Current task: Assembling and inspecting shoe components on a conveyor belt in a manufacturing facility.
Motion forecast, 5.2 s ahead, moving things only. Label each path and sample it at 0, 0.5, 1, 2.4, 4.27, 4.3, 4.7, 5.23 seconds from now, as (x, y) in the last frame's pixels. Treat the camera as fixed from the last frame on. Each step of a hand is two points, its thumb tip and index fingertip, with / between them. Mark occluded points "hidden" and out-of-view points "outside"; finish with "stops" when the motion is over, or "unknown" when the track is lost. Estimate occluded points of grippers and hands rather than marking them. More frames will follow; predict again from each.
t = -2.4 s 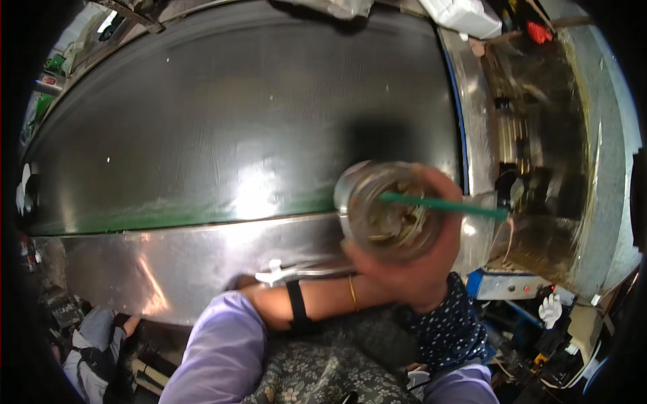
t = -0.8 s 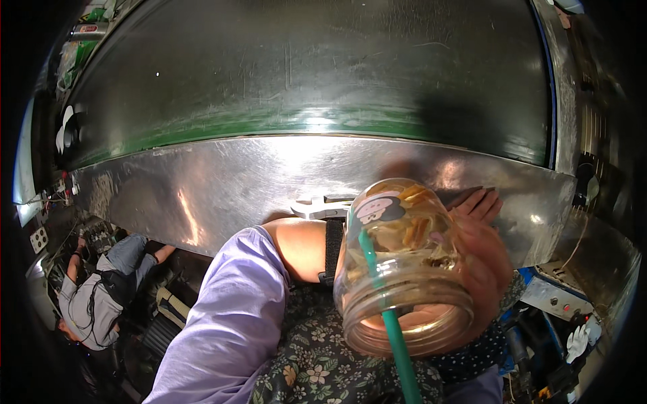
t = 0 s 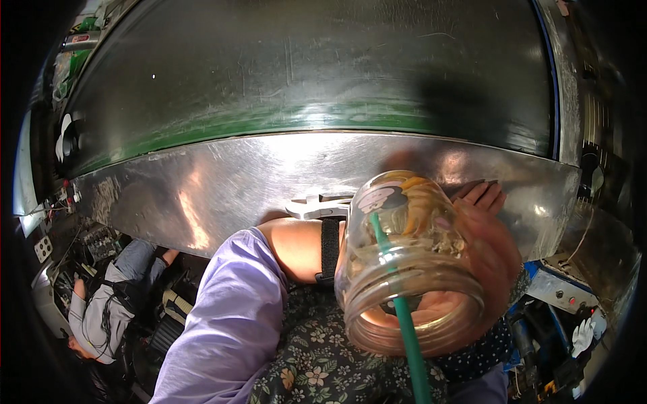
glass jar with green straw: (409, 265) (406, 264) (410, 262) (409, 259) (421, 257) (420, 257) (420, 263) (413, 258)
right hand: (394, 309)/(454, 244) (380, 295)/(451, 244) (394, 308)/(455, 240) (397, 290)/(445, 239) (420, 269)/(462, 246) (419, 269)/(462, 247) (426, 272)/(443, 256) (407, 278)/(446, 217)

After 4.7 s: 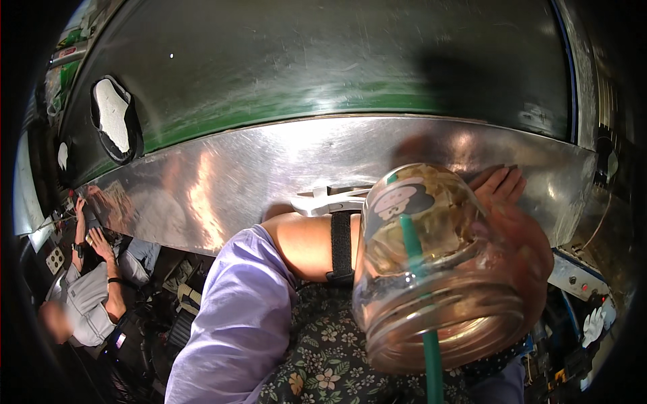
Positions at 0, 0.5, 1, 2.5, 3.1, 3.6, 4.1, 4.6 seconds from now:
glass jar with green straw: (435, 270) (428, 270) (424, 280) (425, 273) (413, 284) (424, 294) hidden hidden
right hand: (441, 276)/(462, 267) (420, 290)/(468, 222) (434, 282)/(472, 257) (403, 302)/(458, 259) (406, 308)/(458, 261) (405, 305)/(494, 258) unknown

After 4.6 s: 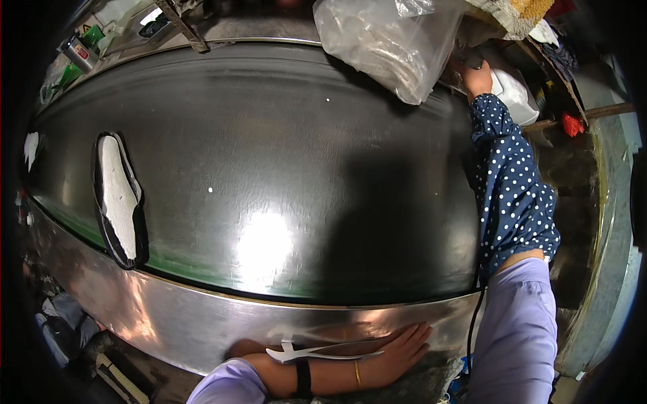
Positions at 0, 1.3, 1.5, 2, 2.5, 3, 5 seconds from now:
black shoe with white insole: (119, 199) (119, 199) (119, 199) (119, 199) (119, 199) (119, 199) (249, 321)
left hand: (412, 361)/(427, 346) (197, 297)/(169, 281) (205, 300)/(177, 283) (204, 302)/(176, 284) (204, 297)/(176, 280) (198, 302)/(171, 287) (204, 318)/(222, 290)
right hand: (451, 58)/(465, 57) (461, 294)/(473, 284) (463, 293)/(475, 282) (462, 292)/(474, 283) (464, 290)/(477, 277) (463, 292)/(476, 278) (432, 399)/(438, 389)

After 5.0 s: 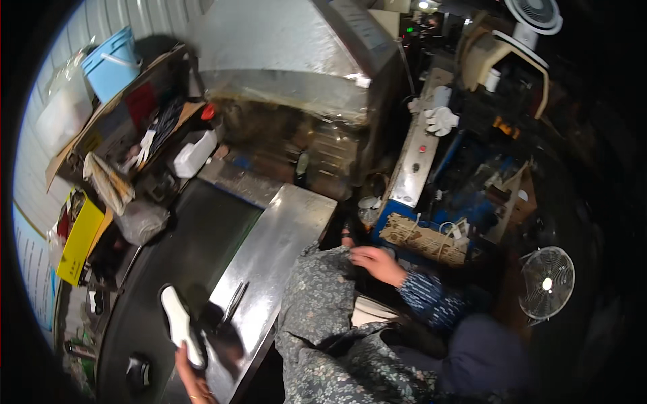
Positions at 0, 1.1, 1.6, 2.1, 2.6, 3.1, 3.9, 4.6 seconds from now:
black shoe with white insole: (182, 325) (347, 307) (336, 313) (339, 311) (310, 307) (318, 310) (321, 312) (375, 313)
left hand: (180, 344)/(185, 336) (310, 277)/(297, 257) (317, 291)/(302, 277) (317, 282)/(302, 271) (290, 291)/(291, 297) (280, 277)/(290, 262) (305, 274)/(304, 261) (280, 267)/(265, 256)
right hand: (357, 260)/(351, 253) (347, 280)/(349, 290) (338, 302)/(339, 293) (354, 310)/(351, 294) (323, 307)/(323, 284) (339, 312)/(337, 288) (316, 262)/(300, 261) (423, 287)/(409, 291)

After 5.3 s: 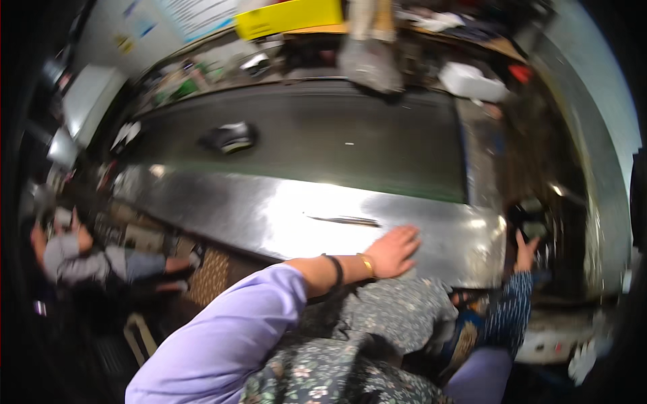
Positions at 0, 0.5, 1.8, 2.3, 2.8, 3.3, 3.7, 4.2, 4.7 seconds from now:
black shoe with white insole: (229, 137) (229, 137) (324, 155) (386, 328) (370, 374) (366, 380) (368, 373) (379, 377) (382, 366)
left hand: (412, 262)/(418, 239) (335, 182)/(339, 171) (302, 176)/(295, 159) (348, 279)/(380, 289) (420, 323)/(431, 314) (393, 347)/(407, 325) (391, 345)/(404, 325) (400, 336)/(411, 317) (394, 318)/(405, 311)
right hand: (519, 231)/(533, 229) (392, 324)/(394, 319) (390, 316)/(391, 310) (464, 320)/(490, 292) (414, 336)/(428, 323) (414, 355)/(403, 341) (399, 354)/(384, 348) (404, 357)/(394, 351) (395, 362)/(403, 345)

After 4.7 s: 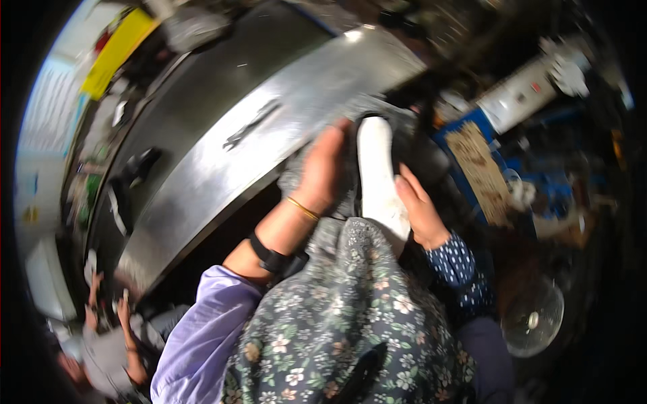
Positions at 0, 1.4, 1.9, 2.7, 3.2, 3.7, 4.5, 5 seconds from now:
black shoe with white insole: (380, 182) (359, 157) (359, 175) (360, 173) (429, 212) (380, 19) outside outside
left hand: (349, 135)/(357, 128) (324, 135)/(331, 131) (366, 111)/(375, 109) (380, 146)/(379, 110) (385, 129)/(387, 109) (329, 107)/(319, 89) (329, 101)/(319, 85) (191, 116)/(184, 110)
right hand: (395, 181)/(393, 169) (362, 171)/(382, 143) (379, 111)/(361, 102) (376, 133)/(373, 105) (479, 196)/(444, 192) (401, 14)/(397, 9) (360, 241)/(262, 342) (355, 181)/(362, 180)

